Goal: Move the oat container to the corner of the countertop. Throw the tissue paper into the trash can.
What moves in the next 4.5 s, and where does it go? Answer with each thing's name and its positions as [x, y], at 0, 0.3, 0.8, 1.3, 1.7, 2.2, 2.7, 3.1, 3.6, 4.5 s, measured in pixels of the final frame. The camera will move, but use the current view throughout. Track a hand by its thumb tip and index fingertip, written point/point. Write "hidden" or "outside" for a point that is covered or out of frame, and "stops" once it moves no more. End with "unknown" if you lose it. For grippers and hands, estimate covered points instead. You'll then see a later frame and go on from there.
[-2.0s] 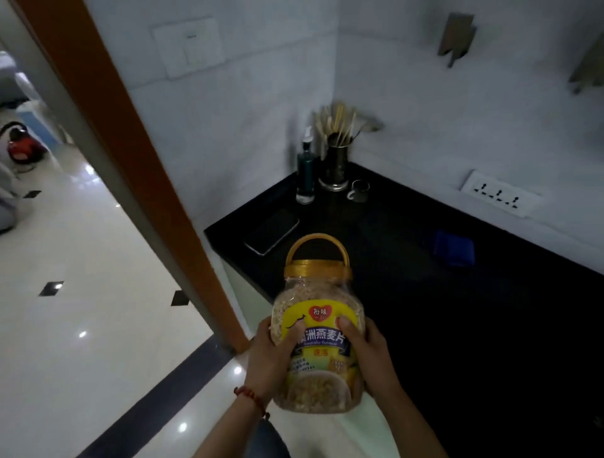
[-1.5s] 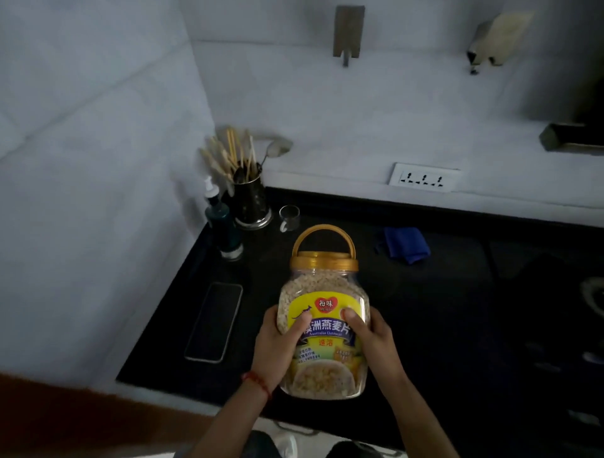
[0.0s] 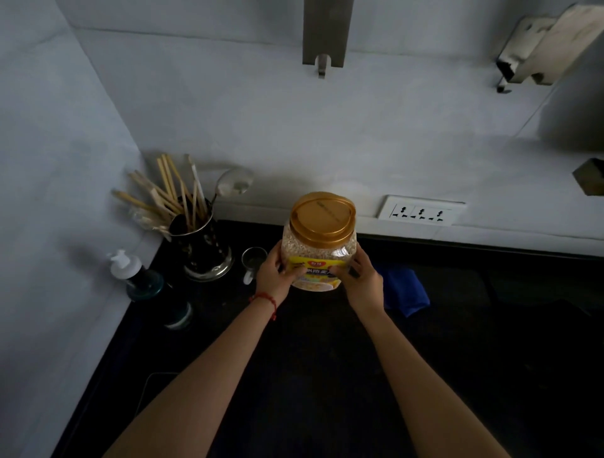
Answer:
left hand: [308, 268]/[290, 240] [308, 263]/[289, 239] [324, 320]/[322, 306] outside outside outside outside outside outside outside
right hand: [332, 268]/[350, 239] [334, 265]/[348, 239] [411, 355]/[427, 341] outside outside unknown

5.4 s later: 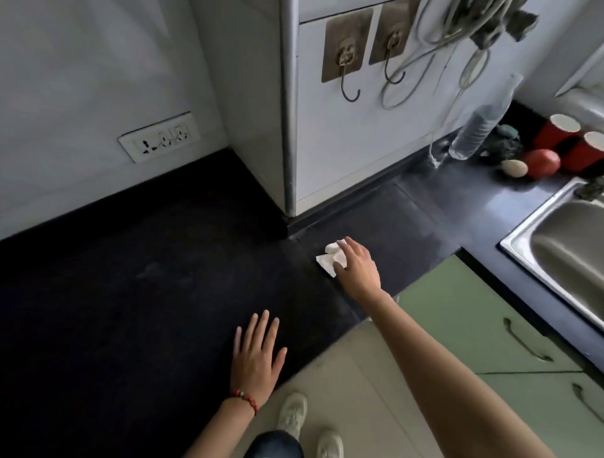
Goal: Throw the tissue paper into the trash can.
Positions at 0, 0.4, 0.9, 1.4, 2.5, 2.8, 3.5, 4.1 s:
crumpled white tissue: [331, 258] [342, 274] [486, 426] outside outside outside outside outside
left hand: [281, 338]/[273, 327] [281, 337]/[273, 326] [404, 372]/[400, 356] outside outside outside outside outside
right hand: [338, 261]/[339, 240] [346, 273]/[349, 264] [485, 434]/[495, 429] outside outside outside outside outside

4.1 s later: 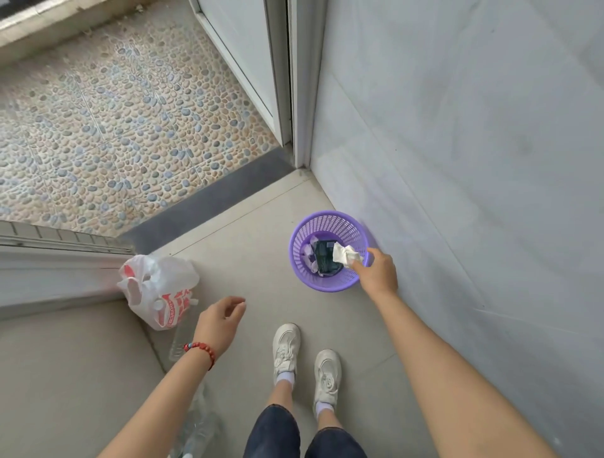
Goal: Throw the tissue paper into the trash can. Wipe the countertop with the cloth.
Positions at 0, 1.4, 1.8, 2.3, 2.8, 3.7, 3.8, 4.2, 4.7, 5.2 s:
left hand: [242, 301]/[244, 299] outside outside outside outside unknown
right hand: [351, 259]/[365, 249] outside outside outside outside unknown

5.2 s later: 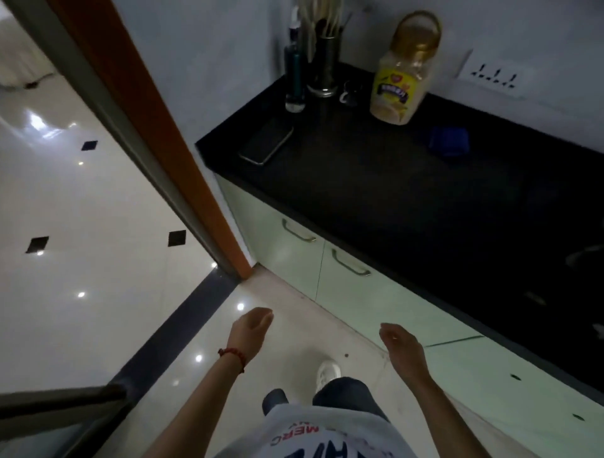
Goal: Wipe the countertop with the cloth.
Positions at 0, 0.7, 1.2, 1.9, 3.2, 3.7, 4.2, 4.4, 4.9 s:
blue cloth: [449, 142] [449, 142] [444, 140] [431, 164] outside outside outside outside hidden
left hand: [269, 315]/[270, 312] [346, 179]/[345, 170] [351, 174]/[349, 172] [352, 172]/[348, 174] outside outside outside outside outside
right hand: [383, 330]/[378, 326] [425, 196]/[429, 193] [455, 136]/[472, 135] [438, 155]/[459, 152] outside outside outside unknown

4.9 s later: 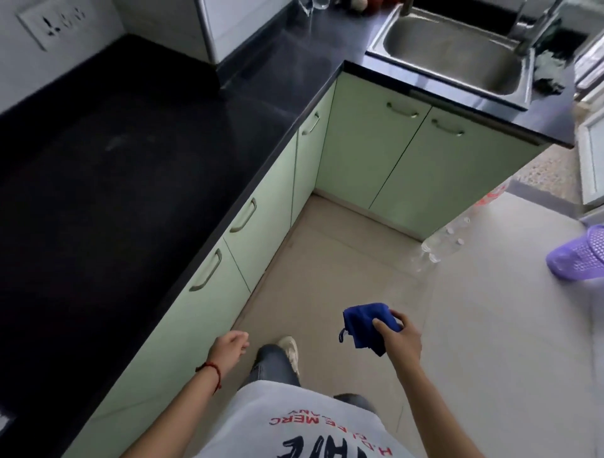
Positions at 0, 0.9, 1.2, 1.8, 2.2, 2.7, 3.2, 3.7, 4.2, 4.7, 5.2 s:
blue cloth: [370, 326] [258, 123] [196, 135] [157, 131] [139, 132] [104, 156] [97, 150] [131, 137] [156, 140] [157, 149] [161, 162]
left hand: [250, 333]/[253, 341] [182, 200]/[163, 199] [170, 207]/[152, 212] [135, 211]/[114, 223] [135, 213]/[114, 225] [128, 208]/[116, 227] [126, 207]/[117, 227] [127, 207]/[117, 225] [127, 205]/[118, 225] [135, 212]/[119, 225] [147, 239]/[133, 242]
right hand: [374, 321]/[383, 309] [261, 116]/[261, 105] [198, 123]/[197, 113] [158, 134]/[147, 120] [141, 135]/[127, 124] [109, 158]/[87, 152] [102, 147]/[84, 142] [135, 141]/[125, 135] [161, 126]/[154, 116] [156, 141]/[162, 131] [156, 151]/[152, 143]

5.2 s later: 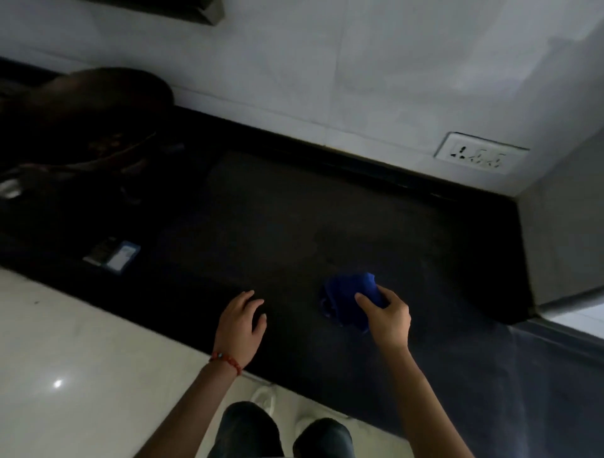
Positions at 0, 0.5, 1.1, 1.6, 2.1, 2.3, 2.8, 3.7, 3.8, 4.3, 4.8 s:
blue cloth: [351, 299] [172, 397] [40, 447] outside outside outside outside outside outside outside outside
left hand: [262, 314]/[260, 299] outside outside outside outside outside outside outside outside outside outside
right hand: [359, 293]/[372, 282] [170, 392]/[171, 372] [27, 447]/[48, 423] outside outside outside outside outside outside outside outside

